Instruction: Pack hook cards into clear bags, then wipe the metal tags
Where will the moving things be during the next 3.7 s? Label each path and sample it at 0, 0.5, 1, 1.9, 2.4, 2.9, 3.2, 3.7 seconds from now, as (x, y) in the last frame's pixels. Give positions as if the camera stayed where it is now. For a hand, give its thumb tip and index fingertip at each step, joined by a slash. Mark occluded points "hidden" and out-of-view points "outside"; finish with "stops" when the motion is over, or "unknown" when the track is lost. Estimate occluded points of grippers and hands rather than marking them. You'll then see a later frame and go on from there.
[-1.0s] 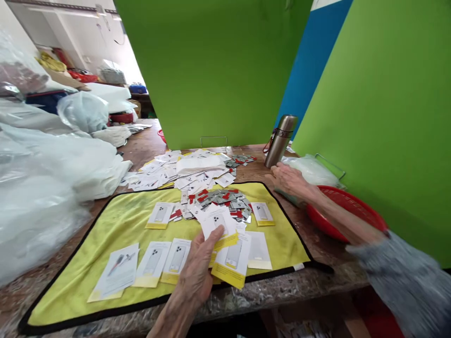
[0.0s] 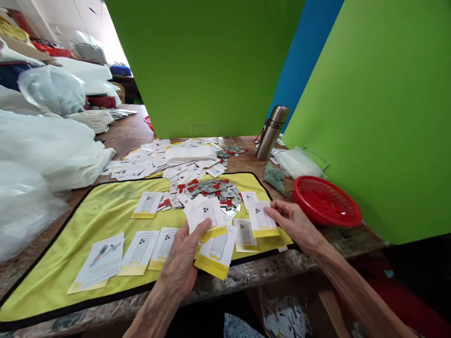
stack of white and yellow cards: (214, 240) (228, 243) (217, 238) (78, 316) (80, 320) (115, 275) (119, 256) (161, 226)
white and yellow phone card: (262, 219) (264, 233) stops
white and yellow phone card: (209, 219) (228, 222) (240, 177) (241, 182) stops
white card with tool picture: (103, 259) (103, 259) (103, 259) (104, 251) (116, 209) stops
left hand: (210, 220)/(210, 212) (231, 219)/(228, 212) (219, 215)/(217, 211) (74, 293)/(79, 278) (77, 292)/(83, 281) (104, 262)/(107, 250) (127, 245)/(126, 231) (165, 230)/(158, 215)
right hand: (262, 208)/(268, 217) (242, 208)/(242, 206) (241, 170)/(242, 176) (106, 258)/(111, 246) (124, 194)/(120, 198) (120, 270)/(147, 247) (132, 258)/(144, 238) (171, 237)/(172, 228)

